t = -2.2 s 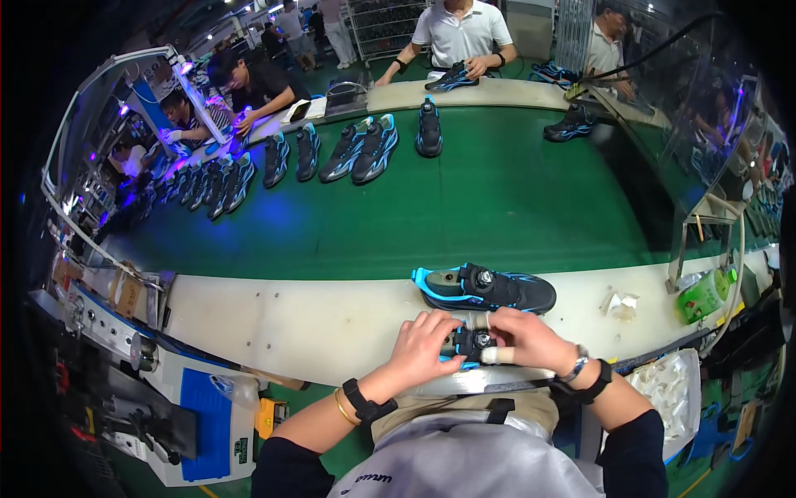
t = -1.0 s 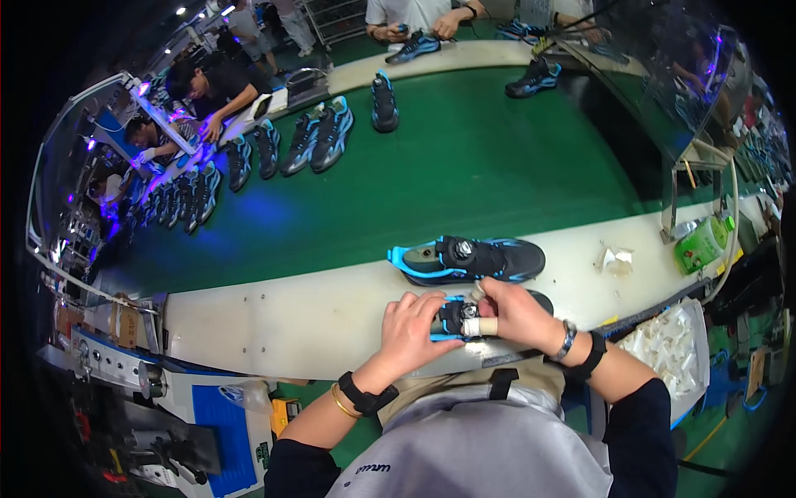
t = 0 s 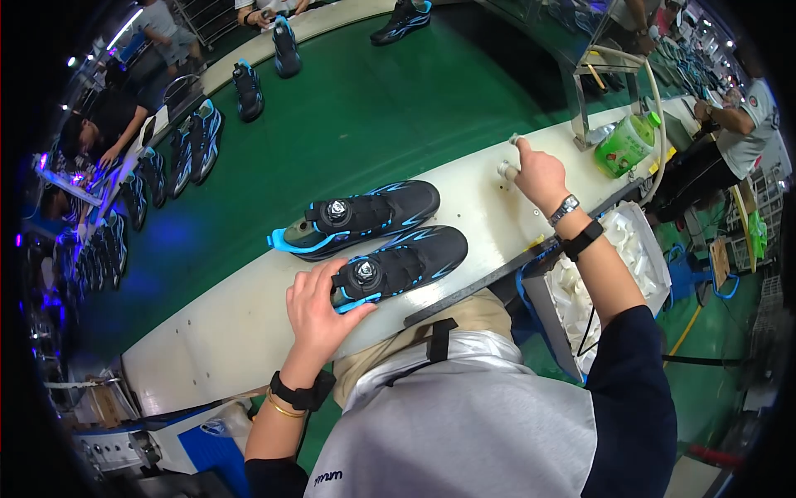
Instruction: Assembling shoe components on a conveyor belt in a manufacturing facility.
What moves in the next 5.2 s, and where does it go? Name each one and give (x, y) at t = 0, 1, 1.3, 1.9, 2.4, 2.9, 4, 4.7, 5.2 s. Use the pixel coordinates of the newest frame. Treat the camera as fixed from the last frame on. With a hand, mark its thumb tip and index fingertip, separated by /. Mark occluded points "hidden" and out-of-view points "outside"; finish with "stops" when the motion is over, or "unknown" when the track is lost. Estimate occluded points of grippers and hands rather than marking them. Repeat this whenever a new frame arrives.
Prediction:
black and blue sneaker: (388, 270) (379, 275) (379, 275) (379, 275) (379, 275) (379, 275) (365, 283) (359, 191) (293, 93)
black and blue sneaker: (357, 219) (349, 233) (362, 223) (353, 223) (341, 226) (341, 226) (338, 238) (375, 152) (344, 65)
small white heel pad: (510, 168) (291, 235) (287, 238) (278, 242) (266, 255) (266, 255) (266, 255) (324, 120) (331, 36)
small white heel pad: hidden hidden hidden (519, 165) (414, 258) (320, 335) (309, 296) (303, 141) (302, 48)
left hand: (373, 307)/(344, 262) (283, 232)/(293, 228) (287, 234)/(291, 231) (277, 241)/(276, 237) (364, 320)/(356, 284) (326, 327)/(336, 325) (310, 292)/(315, 280) (305, 353)/(278, 323) (299, 377)/(268, 339)
right hand: (511, 168)/(516, 148) (289, 233)/(287, 224) (318, 185)/(301, 169) (540, 169)/(530, 153) (443, 240)/(424, 222) (344, 345)/(314, 310) (390, 304)/(332, 259) (338, 168)/(355, 135) (345, 58)/(363, 38)

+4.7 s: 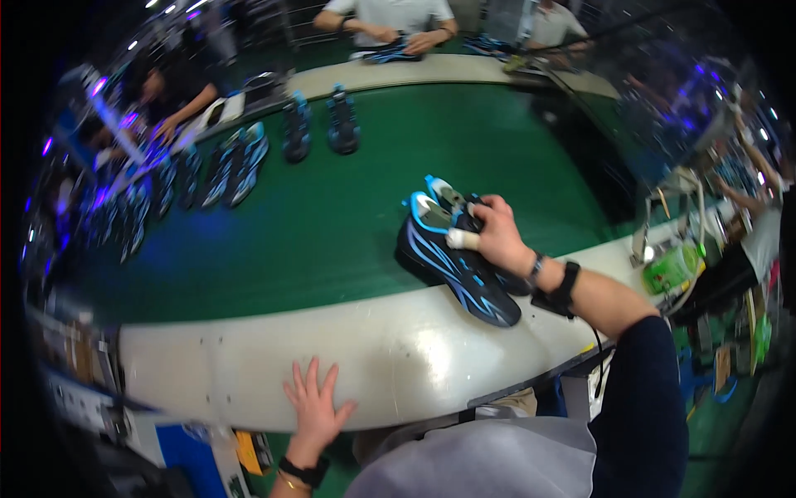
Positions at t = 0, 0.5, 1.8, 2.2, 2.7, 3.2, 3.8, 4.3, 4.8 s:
black and blue sneaker: (458, 268) (392, 144) stops
black and blue sneaker: (479, 234) (451, 133) (428, 135) stops
black and blue sneaker: hidden hidden (608, 180) (548, 188) (438, 352) (444, 357) (442, 363) (440, 361) (458, 355)
small white heel pad: (438, 187) (440, 94) (424, 105) hidden hidden hidden hidden hidden hidden
small white heel pad: (422, 204) (420, 100) (420, 100) hidden hidden hidden hidden hidden hidden
left hand: (358, 405)/(337, 371) (341, 425)/(318, 382) (341, 427)/(318, 385) (350, 411)/(325, 371) (423, 398)/(424, 373) (448, 411)/(436, 381) (441, 407)/(434, 405) (408, 381)/(391, 364) (443, 378)/(430, 333)
right hand: (450, 243)/(467, 213) (458, 126)/(476, 110) (606, 176)/(625, 170) (563, 164)/(568, 160) (448, 354)/(447, 331) (475, 404)/(450, 393) (471, 453)/(432, 435) (477, 372)/(459, 331) (476, 383)/(450, 329)

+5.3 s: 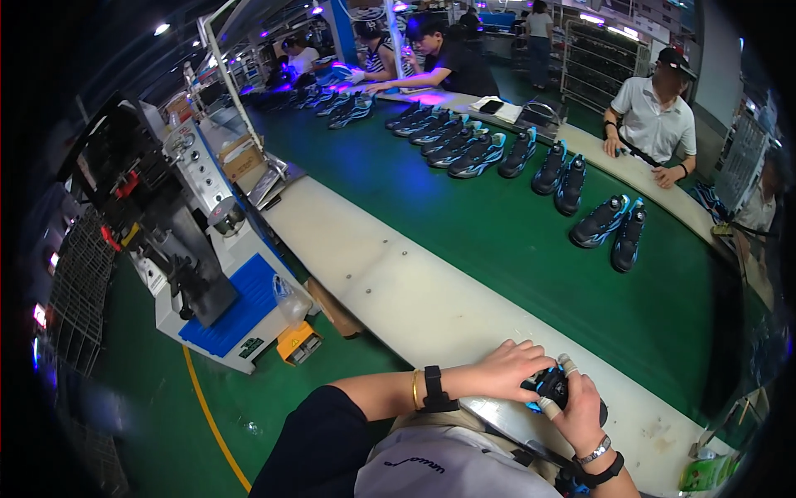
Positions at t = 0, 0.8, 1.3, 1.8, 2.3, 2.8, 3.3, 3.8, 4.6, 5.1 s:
black and blue sneaker: (555, 391) (557, 393) (558, 390) (529, 384) (510, 351) (525, 362) (533, 356) (533, 356) (529, 356) (526, 356)
small white heel pad: hidden hidden hidden hidden (645, 406) (628, 397) (480, 377) (453, 342) (460, 310) (456, 319)
left hand: (529, 400)/(550, 366) (533, 397)/(549, 368) (535, 395)/(552, 367) (509, 402)/(531, 358) (462, 360)/(483, 311) (481, 366)/(504, 324) (449, 393)/(491, 370) (454, 328)/(453, 335) (454, 316)/(466, 316) (462, 329)/(465, 317)
right hand: (546, 406)/(566, 360) (552, 401)/(572, 383) (556, 400)/(573, 379) (535, 395)/(540, 369) (480, 343)/(501, 334) (615, 404)/(634, 386) (474, 379)/(509, 308) (456, 352)/(485, 313) (462, 332)/(464, 324) (467, 336)/(468, 329)

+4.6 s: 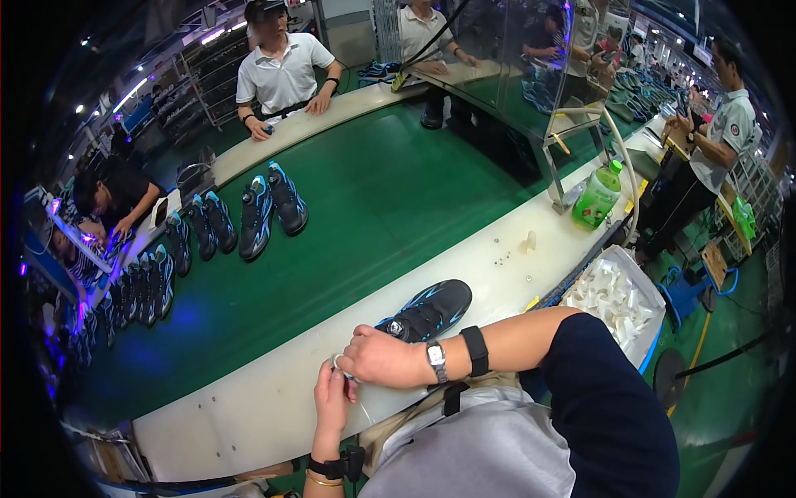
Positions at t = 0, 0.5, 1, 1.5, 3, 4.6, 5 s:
black and blue sneaker: (410, 324) (411, 327) (406, 332) (409, 309) (354, 154) stops
small white heel pad: (340, 366) (345, 372) (346, 371) (336, 288) hidden hidden hidden
left hand: (342, 370)/(346, 359) (357, 369)/(347, 360) (354, 368)/(353, 355) (335, 406)/(313, 378) (342, 428)/(315, 393) (366, 430)/(337, 397) (370, 441)/(344, 404)
right hand: (360, 372)/(354, 366) (365, 368)/(359, 364) (448, 294)/(451, 282) (458, 293)/(453, 301) (517, 243)/(508, 235) (385, 303)/(373, 293) (369, 306)/(365, 294)

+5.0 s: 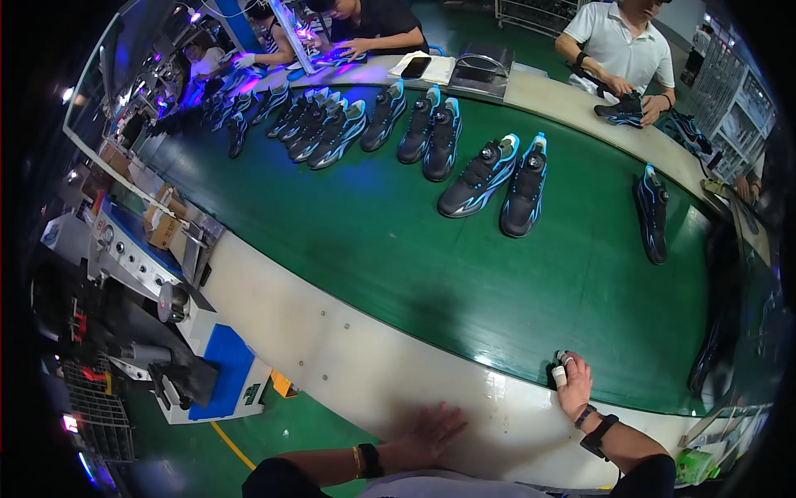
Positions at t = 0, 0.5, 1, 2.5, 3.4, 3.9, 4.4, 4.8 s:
black and blue sneaker: (479, 178) (479, 178) (479, 178) (479, 178) (479, 178) (479, 178) (500, 162) (500, 154)
black and blue sneaker: (525, 188) (525, 188) (525, 188) (525, 188) (532, 184) (536, 176) stops
left hand: (450, 460)/(467, 427) (420, 419)/(441, 400) (393, 380)/(423, 336) (507, 182)/(510, 148) (516, 193)/(522, 173) (473, 220)/(474, 177) (482, 231)/(480, 191) (466, 323)/(479, 284)
right hand: (557, 373)/(564, 359) (561, 379)/(566, 367) (565, 380)/(575, 368) (617, 303)/(634, 301) (615, 301)/(632, 297) (614, 302)/(632, 298) (614, 300)/(630, 298) (600, 293)/(620, 291)

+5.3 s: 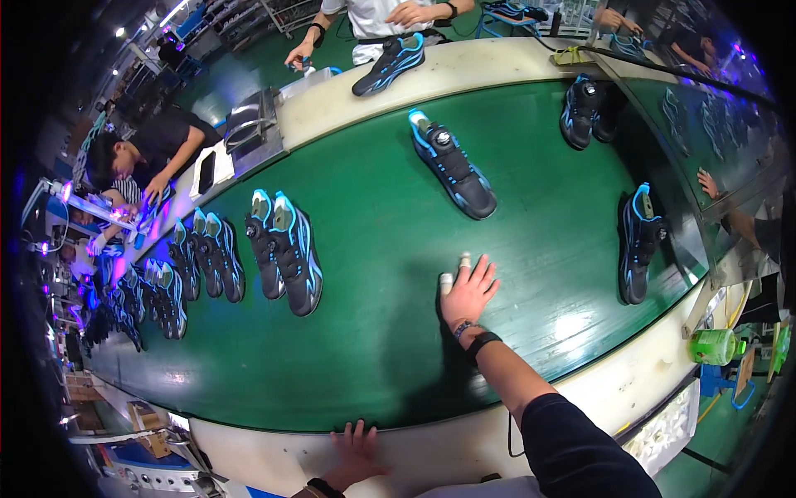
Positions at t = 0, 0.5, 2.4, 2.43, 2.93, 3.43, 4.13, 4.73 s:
black and blue sneaker: (453, 164) (453, 164) (453, 164) (453, 164) (453, 164) (453, 164) (453, 164) (396, 191)
black and blue sneaker: (639, 244) (639, 244) (475, 218) (475, 218) (469, 221) (469, 225) (470, 214) (461, 216)
small white heel pad: (418, 120) (418, 120) (418, 120) (418, 120) (418, 120) (418, 120) (418, 120) (424, 165)
left hand: (394, 472)/(376, 430) (395, 471)/(380, 429) (420, 476)/(404, 430) (421, 476)/(405, 429) (424, 472)/(408, 431) (432, 473)/(412, 431) (385, 251)/(369, 229) (388, 198)/(376, 196)
right hand: (449, 277)/(470, 258) (486, 238)/(498, 208) (479, 203)/(474, 178) (479, 203)/(474, 179) (488, 236)/(471, 185) (487, 244)/(481, 197) (479, 247)/(496, 200) (475, 247)/(493, 202)

